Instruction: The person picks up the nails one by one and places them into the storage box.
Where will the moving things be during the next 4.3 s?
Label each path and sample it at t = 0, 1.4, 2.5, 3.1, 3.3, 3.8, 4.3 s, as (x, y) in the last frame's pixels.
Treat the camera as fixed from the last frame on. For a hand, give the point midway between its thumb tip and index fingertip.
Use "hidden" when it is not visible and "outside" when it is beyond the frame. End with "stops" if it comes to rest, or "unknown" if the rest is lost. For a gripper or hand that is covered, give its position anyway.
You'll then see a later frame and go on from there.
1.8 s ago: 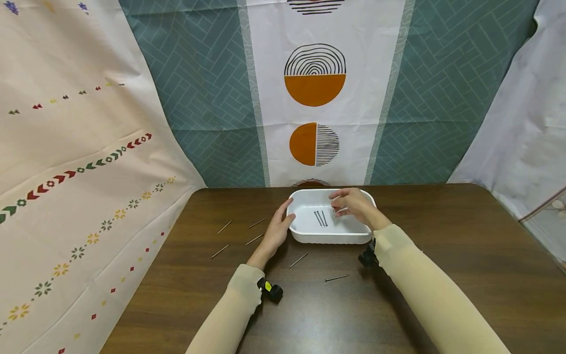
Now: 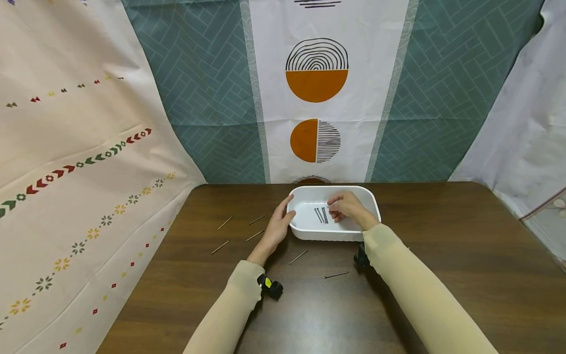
right hand: (326, 207) (328, 196) (325, 220) (327, 246) (328, 253) (326, 257) (328, 264)

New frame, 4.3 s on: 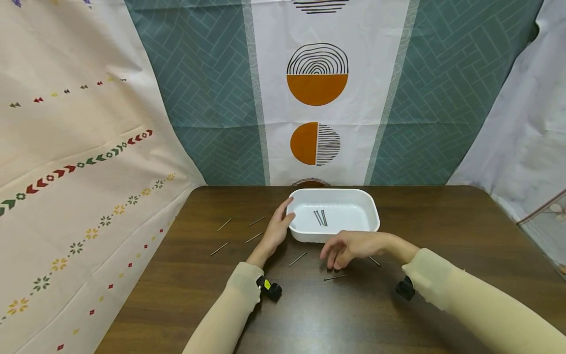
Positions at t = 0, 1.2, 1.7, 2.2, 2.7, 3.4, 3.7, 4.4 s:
metal nail: (335, 277) (333, 278) (332, 271) (331, 262) (334, 237) (335, 216) (336, 209) (335, 202)
right hand: (328, 266) (328, 279) (328, 271) (330, 263) (330, 241) (331, 217) (331, 212) (330, 202)

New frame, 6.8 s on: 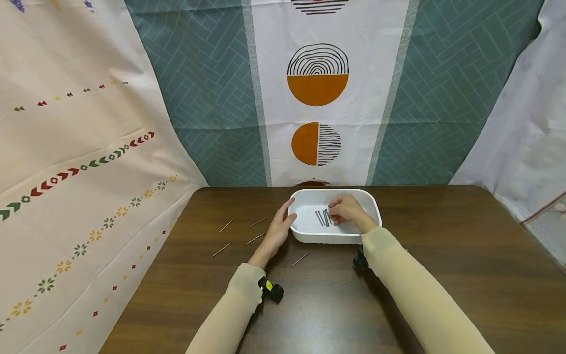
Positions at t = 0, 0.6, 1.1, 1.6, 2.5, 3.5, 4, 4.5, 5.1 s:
right hand: (326, 211) (326, 208) (329, 200) (344, 195) (372, 204) (383, 238) (378, 247) (373, 251) (368, 258)

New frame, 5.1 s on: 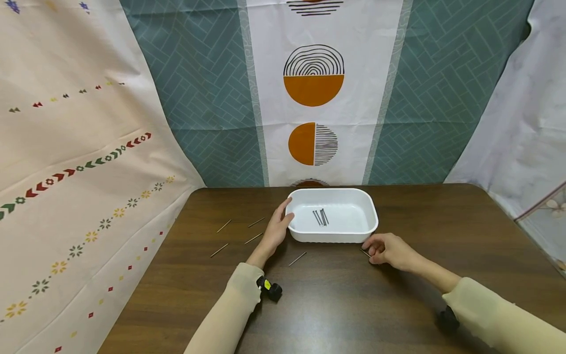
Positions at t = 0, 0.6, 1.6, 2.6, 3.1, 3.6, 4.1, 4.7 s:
metal nail: (370, 257) (367, 257) (366, 238) (356, 194) (351, 189) (343, 189) (336, 195) (331, 209)
right hand: (364, 257) (369, 257) (364, 243) (351, 196) (345, 189) (338, 187) (331, 191) (326, 201)

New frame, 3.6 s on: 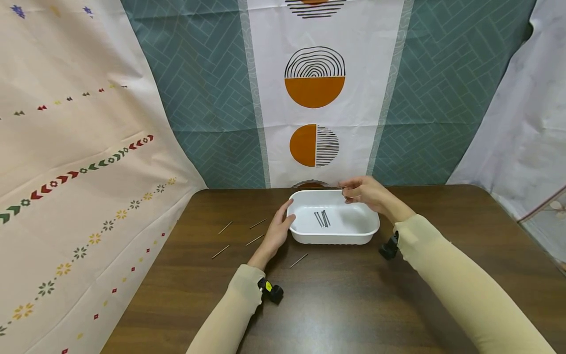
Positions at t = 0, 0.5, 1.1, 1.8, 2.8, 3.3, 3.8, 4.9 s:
metal nail: (344, 191) (337, 196) (332, 210) (330, 217) stops
right hand: (339, 189) (332, 192) (327, 202) (327, 212) (328, 212) (331, 207) (333, 197) (351, 196)

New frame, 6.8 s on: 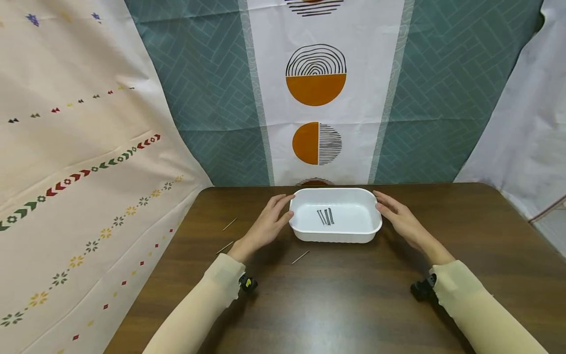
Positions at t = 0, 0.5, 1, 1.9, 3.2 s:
left hand: (292, 205) (293, 214) (292, 225) (295, 243) (303, 256)

